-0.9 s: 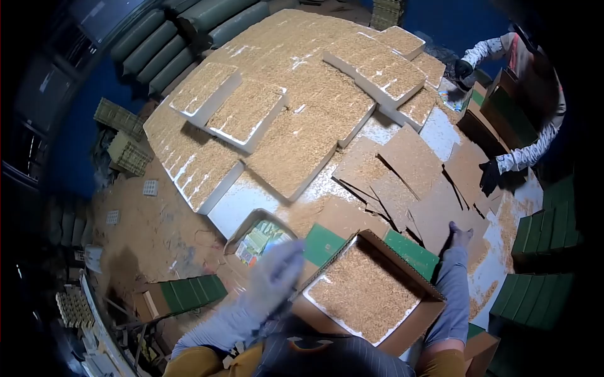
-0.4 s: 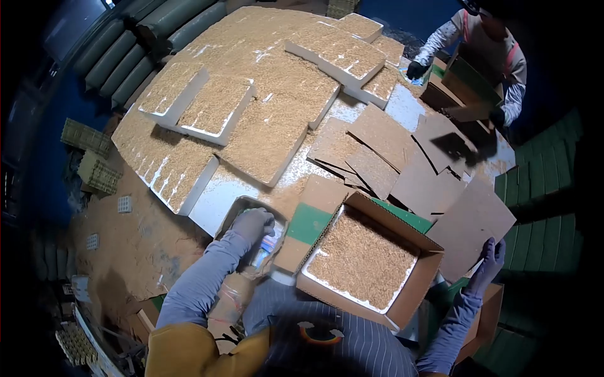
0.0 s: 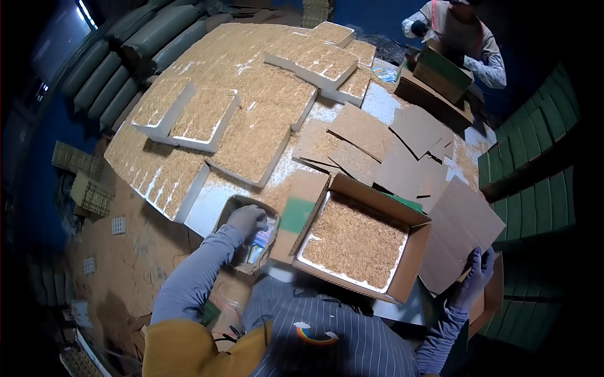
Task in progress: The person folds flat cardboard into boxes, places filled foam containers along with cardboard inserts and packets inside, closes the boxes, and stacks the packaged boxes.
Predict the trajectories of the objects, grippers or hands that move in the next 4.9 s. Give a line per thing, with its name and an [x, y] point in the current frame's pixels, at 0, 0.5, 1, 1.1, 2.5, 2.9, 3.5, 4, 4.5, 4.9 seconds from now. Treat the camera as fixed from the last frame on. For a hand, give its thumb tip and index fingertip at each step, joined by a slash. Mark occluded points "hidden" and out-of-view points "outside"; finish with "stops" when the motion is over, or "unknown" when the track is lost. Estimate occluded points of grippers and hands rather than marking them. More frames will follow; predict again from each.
green and brown cardboard box: [361, 240] [361, 240] [363, 238] [361, 239] [488, 288] stops
brown cardboard insert sheet: [458, 236] [386, 235] [359, 243] [364, 249] [497, 301] stops
left hand: [266, 231]/[261, 223] [332, 233]/[333, 220] [301, 214]/[305, 207] [320, 234]/[313, 216] [431, 274]/[441, 258] [361, 273]/[363, 240] [360, 274]/[362, 241] [359, 275]/[362, 242] [355, 279]/[362, 247] [352, 279]/[360, 246]
right hand: [479, 249]/[478, 244] [380, 275]/[373, 265] [427, 255]/[424, 246] [404, 259]/[397, 255] [451, 325]/[448, 319] [414, 264]/[425, 255] [402, 257]/[411, 251] [403, 260]/[398, 255] [400, 270]/[400, 266] [404, 276]/[416, 268]

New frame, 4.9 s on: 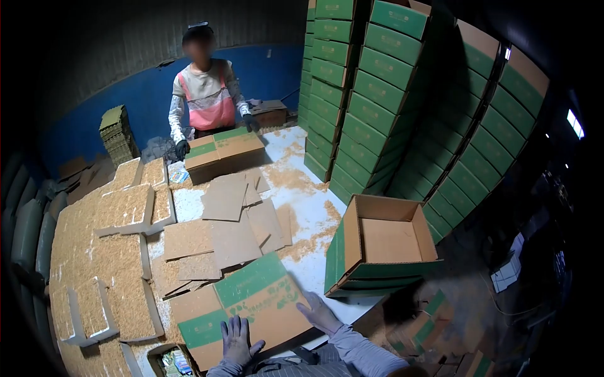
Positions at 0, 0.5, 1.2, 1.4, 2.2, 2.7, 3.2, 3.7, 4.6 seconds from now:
green and brown cardboard box: [242, 307] [232, 303] [233, 323] [240, 310] [228, 317] [234, 315] [228, 318] [229, 326] [229, 326]
filled white foam container: [94, 309] [94, 309] [94, 309] [94, 309] [94, 309] [94, 306] [109, 284] [245, 278] [242, 324]
left hand: [264, 343]/[243, 321] [202, 349]/[197, 332] [212, 337]/[212, 310] [222, 308]/[222, 286] [183, 306]/[193, 311] [98, 319]/[97, 335] [99, 305]/[105, 304] [194, 309]/[184, 289] [182, 358]/[174, 349]
right hand: [299, 306]/[305, 291] [285, 296]/[278, 273] [241, 349]/[252, 336] [267, 335]/[254, 329] [256, 262]/[250, 262] [269, 263]/[268, 269] [268, 269]/[266, 271] [256, 259]/[254, 262] [256, 245]/[266, 235]

